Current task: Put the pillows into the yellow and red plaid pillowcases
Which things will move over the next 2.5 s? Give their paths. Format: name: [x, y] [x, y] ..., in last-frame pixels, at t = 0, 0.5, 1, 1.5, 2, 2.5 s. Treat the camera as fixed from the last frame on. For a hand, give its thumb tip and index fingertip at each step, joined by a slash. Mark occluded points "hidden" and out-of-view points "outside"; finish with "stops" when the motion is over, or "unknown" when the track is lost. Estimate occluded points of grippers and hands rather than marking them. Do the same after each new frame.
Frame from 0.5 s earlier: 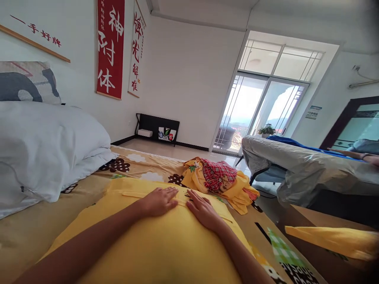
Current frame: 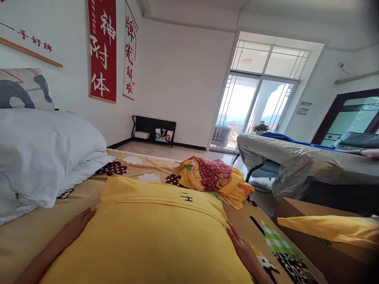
yellow pillow with rabbit print: [157, 235] [160, 232] [163, 219] [160, 223] stops
left hand: [93, 209]/[96, 209] [97, 184]/[97, 198] unknown
right hand: [228, 229]/[223, 223] [236, 211]/[230, 218] [241, 224]/[236, 229] [176, 196]/[178, 188] [214, 225]/[217, 213] [239, 254]/[242, 229]

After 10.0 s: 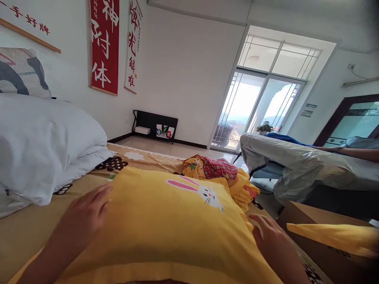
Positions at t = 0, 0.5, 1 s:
right hand: [255, 226]/[246, 218] [194, 205]/[195, 192] [218, 198]/[216, 191]

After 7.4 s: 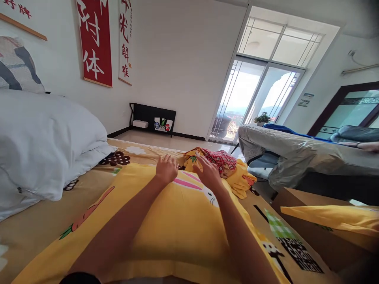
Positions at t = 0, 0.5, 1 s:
left hand: [176, 168]/[174, 162] [159, 178]/[158, 172] [140, 183]/[136, 175]
right hand: [193, 171]/[193, 163] [218, 197]/[217, 190] [236, 208]/[232, 208]

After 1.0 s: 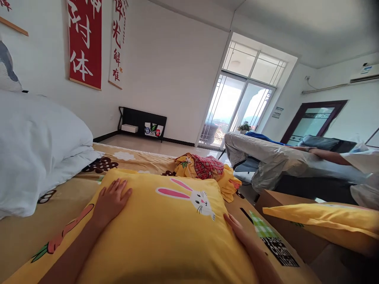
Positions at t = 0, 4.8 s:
red plaid pillowcase: [207, 168] [204, 157]
left hand: [130, 190]/[126, 181] [156, 231]/[158, 231]
right hand: [225, 212]/[221, 212] [216, 155]/[213, 151]

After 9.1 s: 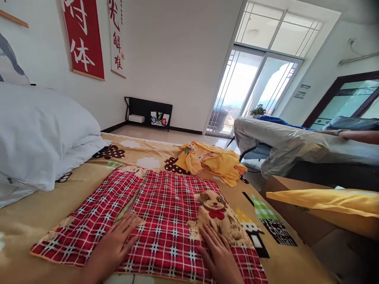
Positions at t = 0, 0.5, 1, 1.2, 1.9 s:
left hand: [133, 240]/[138, 221] [70, 257]/[89, 239] [141, 239]/[154, 223] [169, 244]/[176, 226] [137, 216]/[135, 217]

